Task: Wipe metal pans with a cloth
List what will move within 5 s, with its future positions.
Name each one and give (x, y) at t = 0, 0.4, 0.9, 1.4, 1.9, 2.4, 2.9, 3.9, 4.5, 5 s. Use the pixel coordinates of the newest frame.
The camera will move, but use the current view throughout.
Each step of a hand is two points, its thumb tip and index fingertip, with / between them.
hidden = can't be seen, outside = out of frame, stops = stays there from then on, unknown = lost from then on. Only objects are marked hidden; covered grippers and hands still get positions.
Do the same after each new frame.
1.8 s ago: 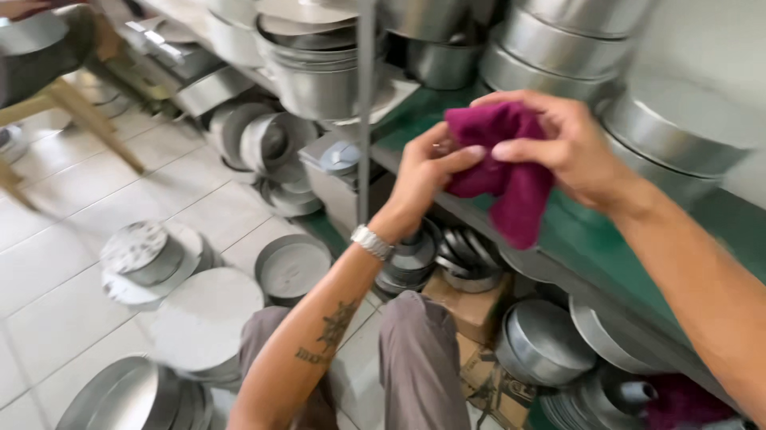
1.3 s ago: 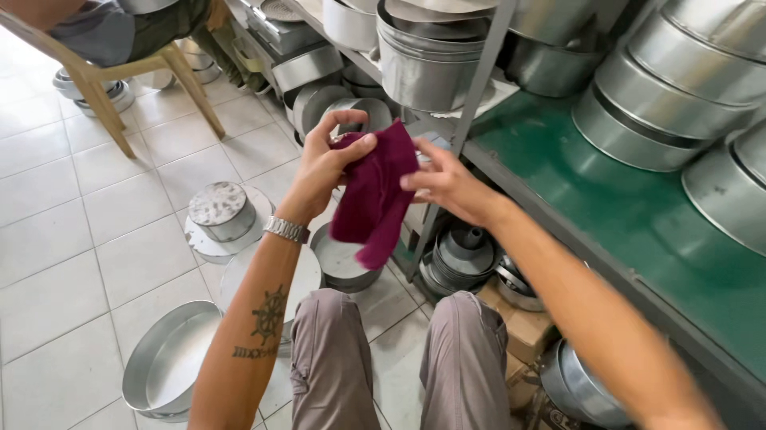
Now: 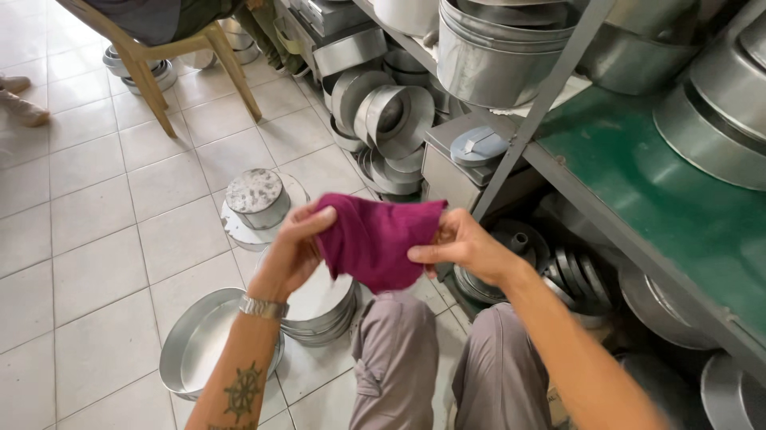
magenta cloth: (376, 241) (365, 298) (411, 237) (416, 278) (387, 271) (363, 272) (326, 274) (413, 293) (442, 267) (432, 252)
round metal cake pan: (213, 340) (213, 340) (213, 340) (213, 340) (213, 340) (213, 340) (203, 335) (396, 220) (431, 237) (421, 231)
left hand: (334, 213)/(344, 205) (328, 259)/(339, 256) (336, 263)/(312, 172) (386, 231)/(422, 227) (300, 245)/(306, 234) (264, 282)/(258, 267) (245, 340)/(239, 339) (426, 214)/(388, 160) (409, 217)/(391, 201) (410, 221)/(388, 201)
right hand: (407, 259)/(405, 246) (405, 275)/(391, 268) (451, 262)/(451, 246) (476, 259)/(451, 204) (363, 260)/(356, 241) (347, 257)/(346, 250) (308, 272)/(309, 257) (380, 262)/(388, 243) (451, 254)/(445, 226) (432, 251)/(436, 226)

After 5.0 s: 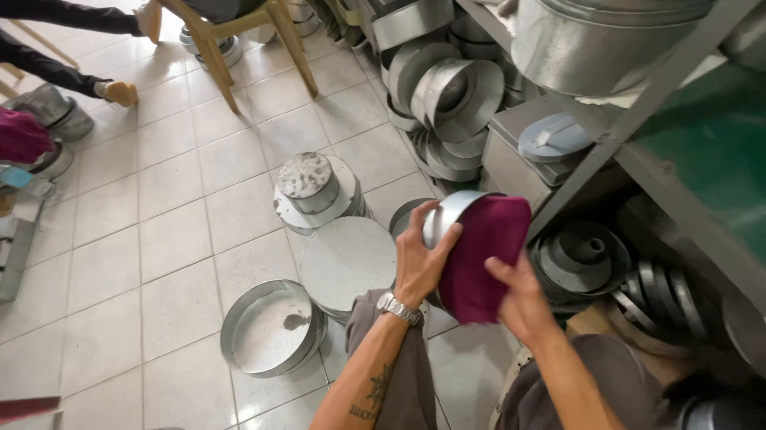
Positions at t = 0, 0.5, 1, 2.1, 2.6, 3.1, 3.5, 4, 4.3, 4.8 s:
magenta cloth: (483, 258) (498, 284) (467, 327) (514, 292) (531, 285) (502, 298) (487, 301) (510, 286) (494, 295) (522, 282)
round metal cake pan: (472, 245) (479, 250) (485, 246) (515, 253) stops
left hand: (460, 226)/(437, 200) (457, 224)/(434, 199) (473, 236)/(451, 206) (496, 282)/(488, 226) (486, 297)/(487, 236) (484, 289)/(486, 230) (471, 286)/(483, 229) (470, 286)/(482, 234) (470, 284)/(480, 232) (478, 286)/(480, 234)
right hand: (484, 259)/(490, 229) (484, 276)/(489, 264) (450, 305)/(440, 289) (507, 263)/(518, 261) (537, 259)/(549, 265) (498, 271)/(511, 259) (487, 270)/(492, 261) (518, 261)/(521, 256) (497, 263)/(505, 253) (534, 253)/(536, 254)

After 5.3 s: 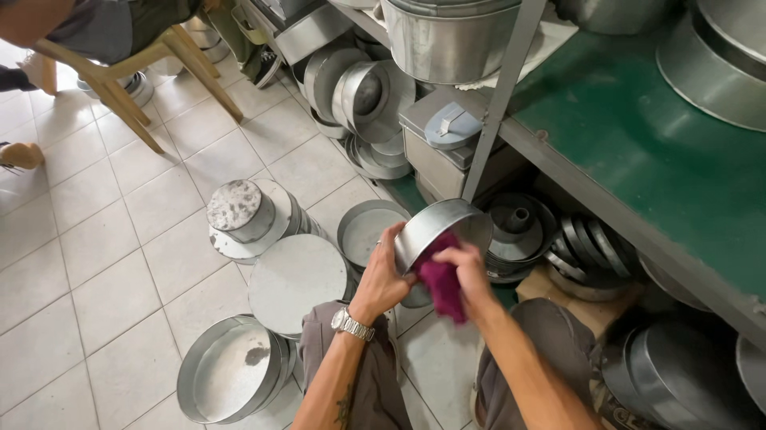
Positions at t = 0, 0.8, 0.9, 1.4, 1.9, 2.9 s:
magenta cloth: (442, 279) (440, 281) (447, 268) (463, 265) (454, 269) (464, 264)
right hand: (431, 258)/(439, 243) (430, 258)/(435, 245) (442, 246)/(449, 232) (466, 235)/(469, 232) (442, 248)/(449, 239) (471, 231)/(474, 229)

